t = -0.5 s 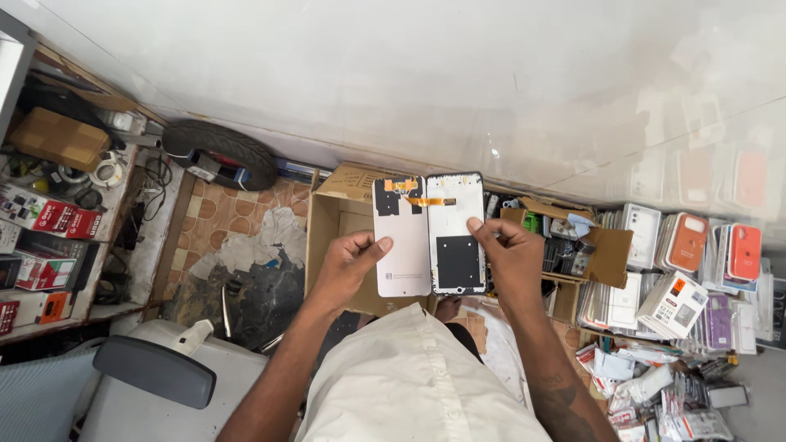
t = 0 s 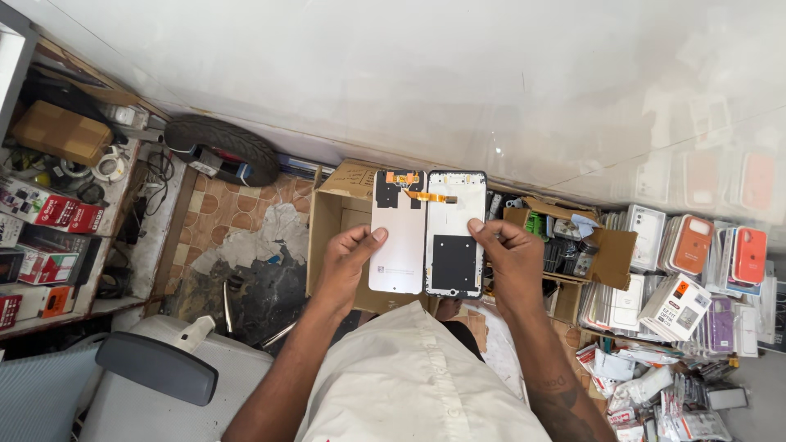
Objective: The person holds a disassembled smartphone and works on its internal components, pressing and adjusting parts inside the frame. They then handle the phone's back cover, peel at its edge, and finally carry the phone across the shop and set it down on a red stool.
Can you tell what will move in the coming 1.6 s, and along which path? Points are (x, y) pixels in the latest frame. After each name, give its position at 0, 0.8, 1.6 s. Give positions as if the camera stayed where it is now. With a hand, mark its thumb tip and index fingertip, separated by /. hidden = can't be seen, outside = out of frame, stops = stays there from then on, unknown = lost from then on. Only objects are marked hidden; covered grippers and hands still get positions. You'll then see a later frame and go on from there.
phone display panel with orange flex cable: (398, 232) (388, 245) hidden
smartphone frame with black patch: (454, 233) (566, 275) outside
left hand: (381, 233)/(388, 245) (380, 240)/(385, 249) (566, 301)/(563, 318)
right hand: (474, 226)/(471, 236) (588, 277)/(583, 284) outside

